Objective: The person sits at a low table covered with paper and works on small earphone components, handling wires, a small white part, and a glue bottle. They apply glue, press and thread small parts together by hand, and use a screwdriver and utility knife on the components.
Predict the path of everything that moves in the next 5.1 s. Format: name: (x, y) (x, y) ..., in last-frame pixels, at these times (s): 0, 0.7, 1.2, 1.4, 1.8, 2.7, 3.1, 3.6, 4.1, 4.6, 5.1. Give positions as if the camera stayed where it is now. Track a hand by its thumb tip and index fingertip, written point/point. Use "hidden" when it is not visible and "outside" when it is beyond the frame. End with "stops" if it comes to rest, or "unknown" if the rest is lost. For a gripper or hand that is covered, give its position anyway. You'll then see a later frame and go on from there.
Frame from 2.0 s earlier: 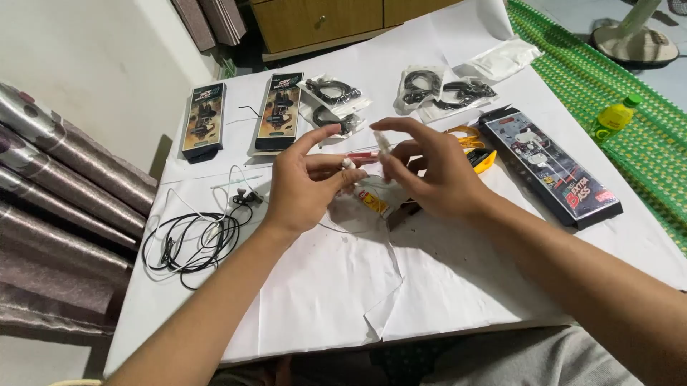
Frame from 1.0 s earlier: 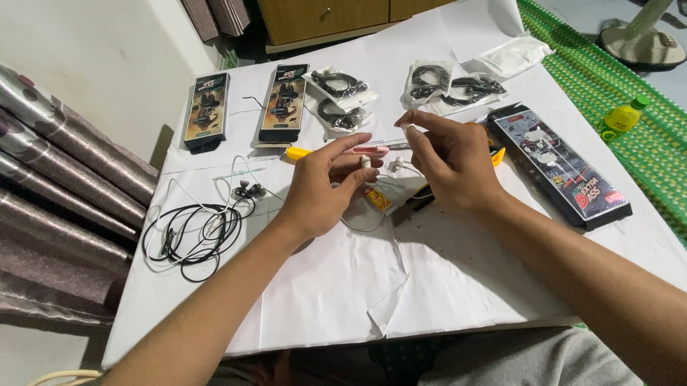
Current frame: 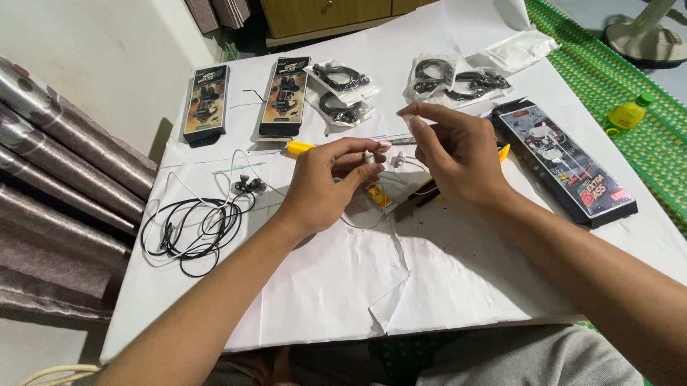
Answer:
white wired earphones: (369, 158) (344, 138) (343, 136) (334, 120) (334, 118) (331, 129) (328, 129) (318, 120) (319, 117) stops
small clear plastic cap: (410, 120) (440, 108) (408, 127) (393, 136) stops
yellow and black utility knife: (428, 190) (428, 190) (428, 190) (428, 190) (473, 221) (456, 227) stops
left hand: (382, 168)/(385, 145) (364, 138)/(357, 140) (365, 140)/(358, 142) (345, 126)/(351, 147) (340, 123)/(350, 143) (329, 134)/(333, 152) (327, 135)/(329, 150) (313, 127)/(318, 143) (315, 122)/(324, 134) stops
right hand: (418, 122)/(405, 106) (446, 126)/(449, 114) (408, 168)/(409, 157) (402, 188)/(397, 177) (395, 195)/(392, 186) (409, 194)/(410, 190) (425, 181)/(403, 188) (418, 205)/(399, 187) (423, 204)/(429, 188) (427, 216)/(426, 200) (429, 215)/(422, 200)

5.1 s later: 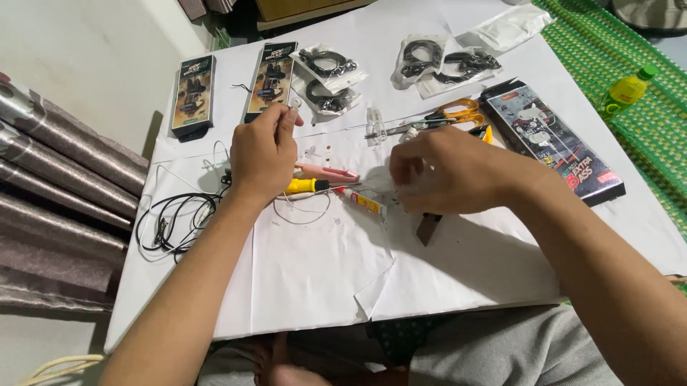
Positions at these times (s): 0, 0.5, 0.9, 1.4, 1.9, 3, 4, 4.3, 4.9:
white wired earphones: (295, 104) (297, 105) (299, 105) (322, 120) (328, 124) (330, 123) (350, 146) (349, 146) (354, 171)
glue tube with red nozzle: (365, 202) (365, 202) (373, 198) (387, 219) (387, 219) (395, 158) (370, 155) (370, 152) (426, 91)
left hand: (289, 112)/(300, 123) (295, 112)/(304, 124) (295, 113)/(304, 123) (318, 118)/(329, 136) (329, 130)/(337, 149) (330, 133)/(338, 138) (354, 139)/(364, 140) (353, 140)/(365, 143) (353, 170)/(340, 168)
right hand: (407, 204)/(402, 188) (402, 219)/(389, 203) (397, 208)/(404, 205) (408, 150)/(405, 176) (358, 168)/(377, 182) (394, 148)/(395, 162) (385, 166)/(378, 158) (387, 162)/(379, 159) (427, 97)/(445, 99)

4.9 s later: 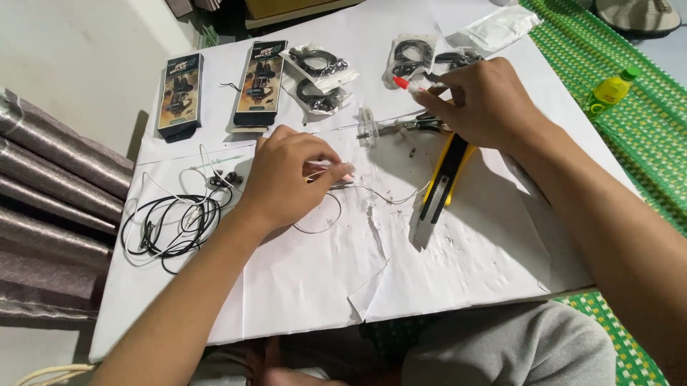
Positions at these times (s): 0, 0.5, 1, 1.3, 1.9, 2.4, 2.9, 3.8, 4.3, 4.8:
white wired earphones: (349, 172) (348, 168) (342, 152) (343, 151) (352, 145) (346, 155) (348, 155) (346, 155) (349, 154) (348, 163)
glue tube with red nozzle: (421, 91) (417, 113) (414, 111) (406, 113) (384, 95) stops
left hand: (348, 171)/(334, 169) (341, 167)/(340, 161) (334, 142)/(330, 158) (334, 143)/(333, 156) (342, 143)/(343, 149) (339, 142)/(340, 145) (344, 145)/(347, 145) (342, 143)/(350, 141) (343, 144)/(349, 145) (344, 147)/(347, 151)
right hand: (422, 97)/(439, 99) (420, 89)/(431, 85) (421, 124)/(433, 106) (431, 113)/(433, 102) (388, 136)/(377, 137) (375, 159)/(361, 161) (369, 166)/(367, 168) (373, 156)/(364, 156) (371, 157)/(365, 160) (373, 166)/(364, 169)

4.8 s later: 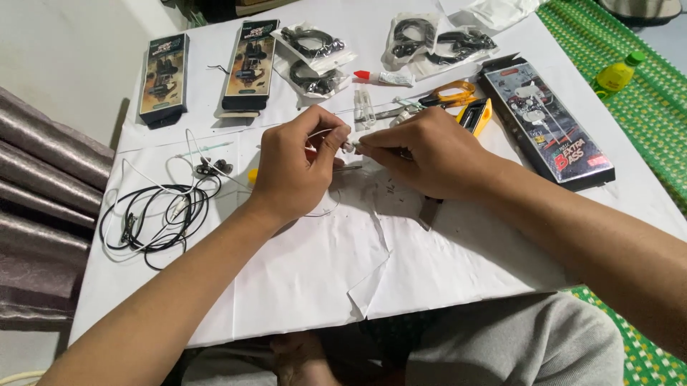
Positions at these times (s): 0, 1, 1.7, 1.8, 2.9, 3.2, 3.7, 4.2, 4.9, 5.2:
white wired earphones: (349, 146) (334, 138) (338, 145) (338, 144) (342, 147) (342, 144) (330, 135) (332, 141) (325, 143) (326, 145)
yellow and black utility knife: (472, 120) (438, 163) (415, 170) stops
thin white cotton swab: hidden hidden hidden hidden (409, 128) (387, 114) (362, 93) (370, 116) (349, 142) (351, 144)
left hand: (345, 128)/(347, 133) (330, 115)/(331, 130) (336, 123)/(335, 138) (336, 121)/(335, 139) (340, 125)/(339, 140) (341, 121)/(340, 138) (322, 108)/(332, 132) (327, 113)/(340, 134) (319, 110)/(336, 133) (322, 112)/(337, 137)
right hand: (375, 150)/(365, 153) (441, 116)/(433, 106) (441, 118)/(440, 106) (441, 108)/(445, 101) (419, 120)/(408, 125) (401, 92)/(393, 115) (377, 76)/(361, 96) (361, 122)/(356, 120) (364, 149)/(355, 150) (366, 152)/(357, 150)

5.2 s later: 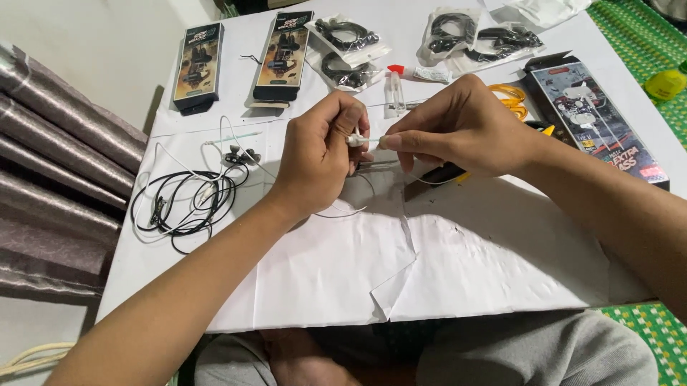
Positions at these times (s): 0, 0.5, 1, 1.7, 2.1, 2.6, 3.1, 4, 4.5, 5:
left hand: (352, 106)/(367, 133) (363, 108)/(366, 134) (361, 104)/(365, 134) (357, 104)/(360, 131) (366, 109)/(353, 133) (368, 109)/(355, 132) (371, 113)/(357, 132) (367, 110)/(356, 129) (372, 113)/(360, 129) (374, 115)/(362, 131)

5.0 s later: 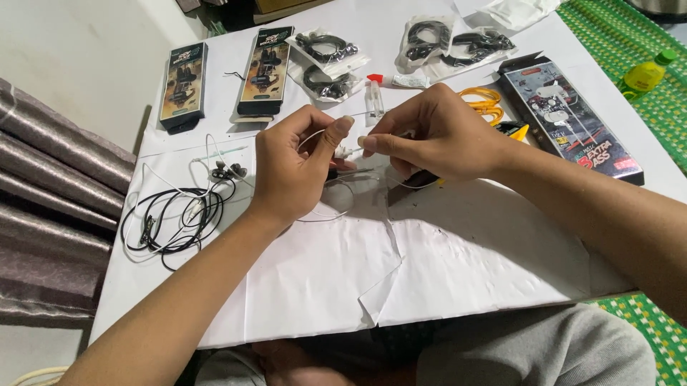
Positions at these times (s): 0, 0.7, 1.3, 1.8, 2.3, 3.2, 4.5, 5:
white wired earphones: (341, 152) (344, 153) (341, 152) (340, 149) (357, 135) (335, 113) (356, 140) (354, 143)
thin white cotton swab: (361, 149) (363, 142) (367, 149) (377, 134) (387, 129) hidden (393, 103) (402, 129)
left hand: (351, 125)/(342, 141) (353, 125)/(350, 142) (349, 129)/(346, 143) (344, 136)/(348, 136) (363, 136)/(361, 127) (337, 115)/(343, 111) (357, 148)/(367, 126) (357, 145)/(359, 132)
right hand: (370, 150)/(371, 158) (372, 141)/(368, 154) (375, 155)/(373, 168) (388, 140)/(387, 141) (397, 147)/(394, 154) (393, 160)/(408, 182) (409, 102)/(433, 120) (426, 118)/(452, 123)

